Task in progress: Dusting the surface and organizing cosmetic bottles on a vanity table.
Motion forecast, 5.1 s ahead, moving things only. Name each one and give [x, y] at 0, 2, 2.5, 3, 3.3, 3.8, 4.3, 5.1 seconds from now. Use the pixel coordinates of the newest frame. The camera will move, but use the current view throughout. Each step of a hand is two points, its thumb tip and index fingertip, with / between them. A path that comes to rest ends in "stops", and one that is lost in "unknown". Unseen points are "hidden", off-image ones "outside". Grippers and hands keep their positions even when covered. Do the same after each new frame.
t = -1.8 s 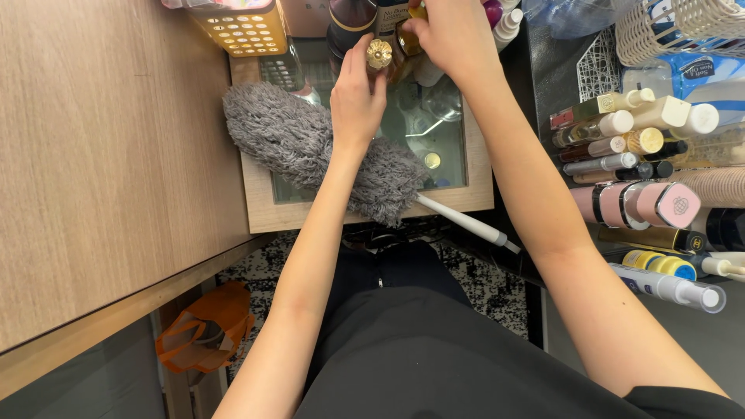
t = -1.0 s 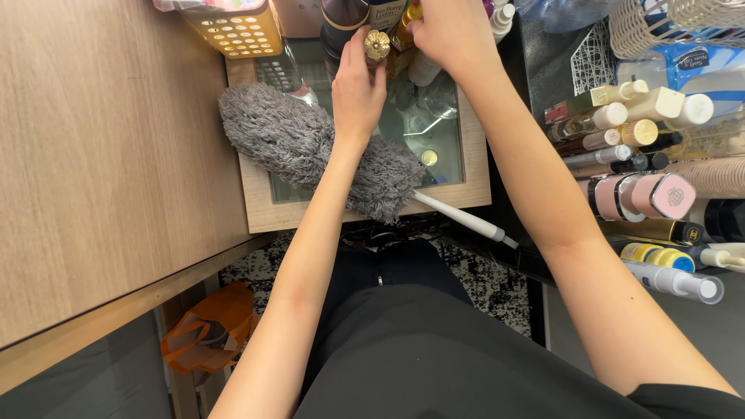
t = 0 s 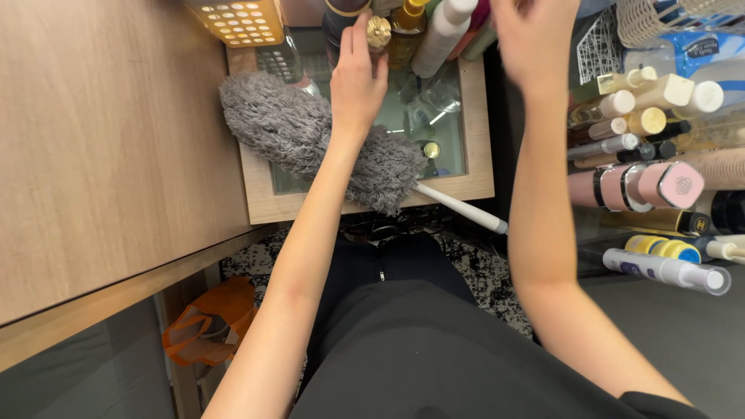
amber perfume bottle with ornate gold cap: [377, 45] [392, 64] stops
foundation bottle with square white cap: [661, 94] hidden hidden hidden [494, 68] [475, 70] [475, 68] [529, 62]
pale bottle with round white cap: [696, 99] [671, 109] [658, 105] [638, 98] [512, 98] [487, 65] [485, 56] [502, 53]

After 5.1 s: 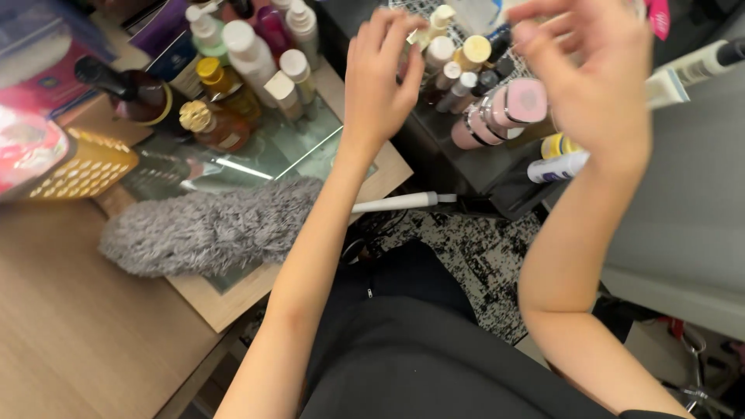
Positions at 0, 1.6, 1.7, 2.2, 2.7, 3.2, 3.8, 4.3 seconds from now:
lip gloss with square gold cap: [414, 38] [321, 53] [275, 73] [252, 121] [253, 105] [249, 97] [245, 108] [245, 108]
slim beige foundation pump bottle: [434, 27] hidden [357, 65] [268, 121] [257, 104] [250, 105] [262, 100] [262, 100]
left hand: [409, 49]/[420, 31] [329, 76]/[315, 61] [292, 91]/[280, 82] [252, 137]/[242, 128] [250, 124]/[242, 110] [246, 122]/[233, 89] [301, 94]/[277, 71] [460, 76]/[470, 56]

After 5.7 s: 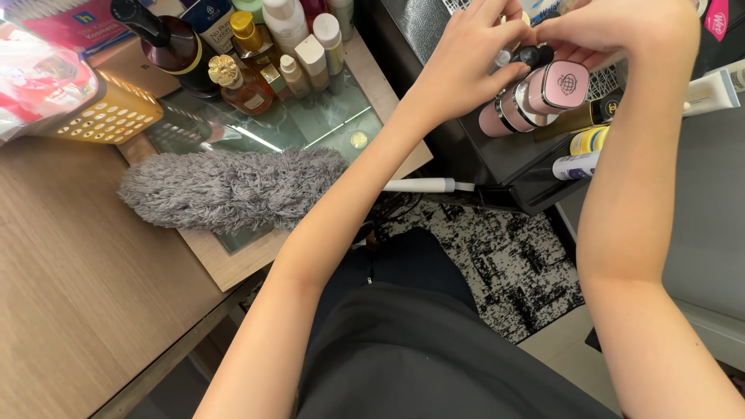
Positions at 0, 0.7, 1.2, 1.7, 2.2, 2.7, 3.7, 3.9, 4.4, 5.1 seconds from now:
slim makeup tube with dark gray cap: [526, 57] [480, 58] [430, 58] [240, 110] [166, 119] [175, 100] [201, 92] [202, 93] [200, 93] [208, 94]
beige concealer tube with black cap: [544, 55] [573, 49] [642, 8] [397, 113] [247, 114] [206, 106] [230, 107] stops
right hand: [527, 35]/[555, 58] [567, 26]/[578, 34] [725, 8]/[709, 19] [405, 109]/[402, 97] [241, 115]/[226, 111] [202, 113]/[179, 105] [239, 133]/[230, 129] [240, 131]/[222, 123] [233, 131]/[219, 120] [497, 72]/[485, 40]

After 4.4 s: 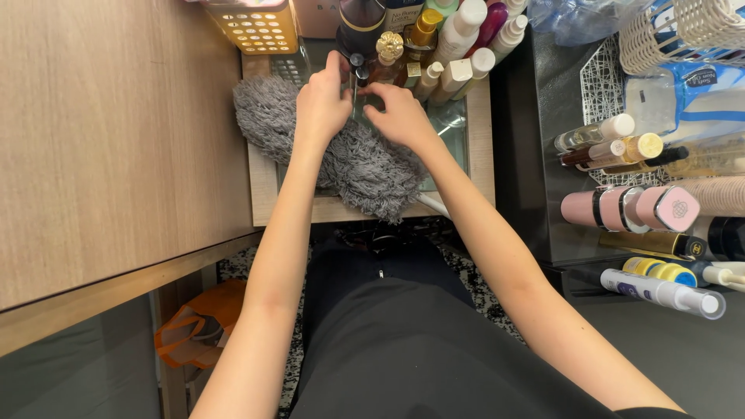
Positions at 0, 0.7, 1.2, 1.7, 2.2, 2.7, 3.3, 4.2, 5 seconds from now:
gray fluffy duster with white handle: [338, 152] [338, 152] [338, 152] [338, 152] [338, 152] [338, 152] [338, 152] [345, 153] [356, 166]
brown lip gloss with pale cap: [591, 154] [591, 154] [623, 152] [634, 152] [434, 84] [324, 60] [339, 66] [351, 86] [351, 86]
left hand: [343, 91]/[342, 71] [555, 128]/[563, 123] [620, 155]/[632, 140] [643, 154]/[653, 137] [450, 80]/[448, 66] [330, 66]/[333, 51] [346, 67]/[340, 57] [330, 78]/[317, 48] [274, 168]/[258, 147]
right hand: [370, 108]/[359, 94] [646, 168]/[647, 143] [698, 149]/[702, 128] outside [611, 138]/[607, 117] [446, 140]/[438, 118] [463, 146]/[454, 130] [437, 209]/[433, 193] [418, 238]/[426, 250]

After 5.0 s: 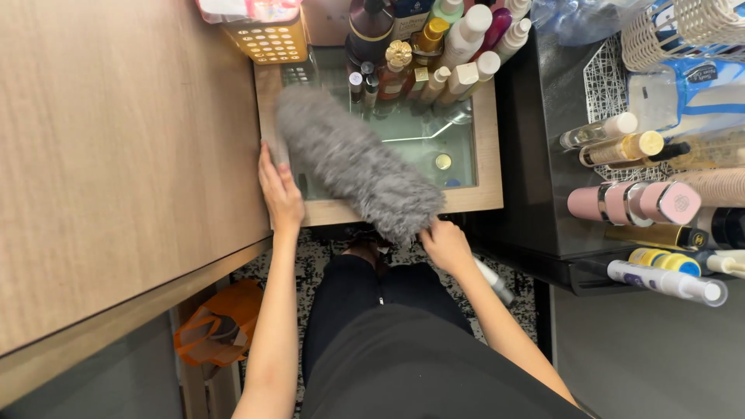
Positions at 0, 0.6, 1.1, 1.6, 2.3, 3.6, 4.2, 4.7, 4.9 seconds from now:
gray fluffy duster with white handle: [359, 163] [353, 164] [326, 149] [355, 154] [347, 163] [371, 169] [347, 178] [355, 156] [355, 153]
left hand: [281, 165]/[265, 145] [284, 162]/[271, 142] [279, 163]/[264, 144] [280, 161]/[267, 135] [281, 161]/[268, 137] [305, 165]/[271, 133] [309, 170]/[271, 140] [294, 167]/[266, 139] [291, 166]/[264, 136]
right hand: [419, 231]/[428, 242] [413, 227]/[423, 243] [388, 208]/[402, 223] [410, 227]/[421, 243] [415, 226]/[423, 236] [439, 235]/[449, 250] [422, 233]/[428, 236] [418, 224]/[427, 232] [420, 220]/[430, 231]

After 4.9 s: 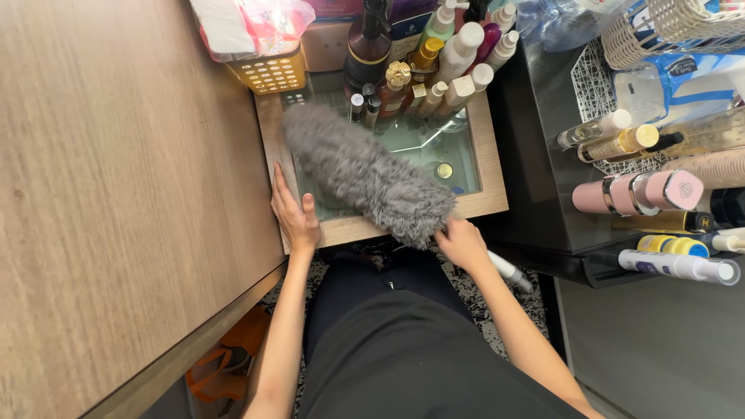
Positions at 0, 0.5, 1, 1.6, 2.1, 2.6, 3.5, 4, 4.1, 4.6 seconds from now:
gray fluffy duster with white handle: [369, 175] [356, 188] [339, 183] [332, 175] [334, 167] [334, 170] [342, 157] stops
left hand: [309, 193]/[279, 166] [303, 193]/[275, 169] [302, 191]/[276, 173] [299, 193]/[274, 173] [293, 198]/[273, 170] [284, 199]/[267, 176] [278, 194]/[261, 168] [284, 202]/[270, 176] [284, 202]/[270, 177] [317, 189]/[291, 170]
right hand: [435, 232]/[446, 241] [432, 234]/[444, 241] [418, 228]/[427, 233] [401, 228]/[412, 236] [411, 206]/[425, 207] [410, 201]/[425, 202] unknown

